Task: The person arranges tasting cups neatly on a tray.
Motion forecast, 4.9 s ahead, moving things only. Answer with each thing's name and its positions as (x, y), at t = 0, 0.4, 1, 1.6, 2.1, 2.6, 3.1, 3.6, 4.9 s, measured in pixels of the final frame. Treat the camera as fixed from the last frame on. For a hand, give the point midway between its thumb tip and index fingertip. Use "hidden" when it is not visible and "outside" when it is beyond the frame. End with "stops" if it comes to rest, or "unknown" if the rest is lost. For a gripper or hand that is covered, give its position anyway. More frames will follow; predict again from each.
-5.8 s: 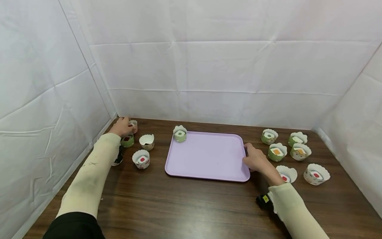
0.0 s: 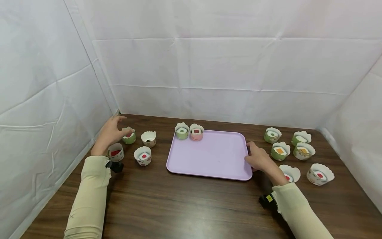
green paper cup with red-centered sushi: (129, 136) (129, 136) (129, 135) (128, 133) (127, 125) (135, 119) (146, 117) (164, 117) (209, 124)
left hand: (134, 124) (135, 129) (135, 132) (134, 130) (134, 121) (140, 115) (151, 116) (168, 116) (211, 123)

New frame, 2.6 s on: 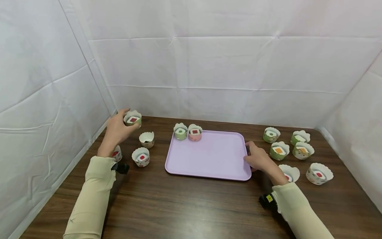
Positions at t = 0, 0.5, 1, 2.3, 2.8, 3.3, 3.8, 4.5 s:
green paper cup with red-centered sushi: (133, 119) (144, 118) (162, 118) (208, 124) (211, 131) (211, 134) stops
left hand: (137, 116) (149, 116) (166, 116) (210, 123) (213, 129) (212, 132) (212, 132) (202, 120)

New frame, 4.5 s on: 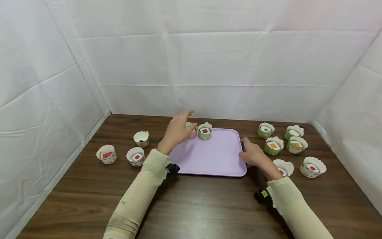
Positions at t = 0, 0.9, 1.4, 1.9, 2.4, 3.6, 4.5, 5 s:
cream paper cup with dark filling: (141, 139) (141, 139) (141, 139) (141, 139) (140, 138) (140, 133) (143, 129) (148, 128)
left hand: (197, 118) (147, 123) (146, 132) (146, 135) (146, 135) (147, 129) (150, 125) (154, 124)

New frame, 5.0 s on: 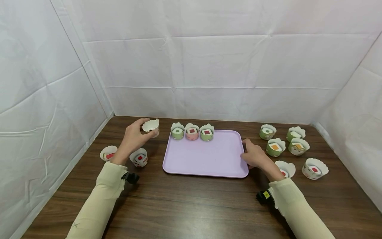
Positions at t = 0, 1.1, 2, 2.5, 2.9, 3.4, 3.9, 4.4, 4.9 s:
cream paper cup with dark filling: (151, 128) (178, 125) (210, 133) (220, 131) (222, 129) (224, 133) stops
left hand: (157, 125) (183, 123) (213, 131) (223, 129) (224, 128) (225, 131) (227, 130) (227, 130) (220, 129)

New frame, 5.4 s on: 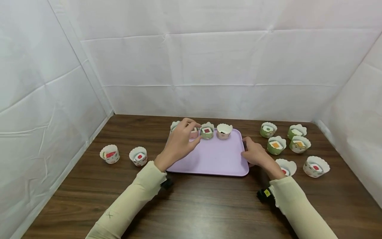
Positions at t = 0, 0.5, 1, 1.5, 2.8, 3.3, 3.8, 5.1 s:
white patterned paper cup with red-topped sushi: (110, 154) (110, 154) (110, 154) (110, 154) (110, 154) (111, 154) (113, 150) (131, 133)
left hand: (201, 131) (180, 129) (157, 129) (138, 129) (120, 151) (120, 152) (122, 149) (138, 130)

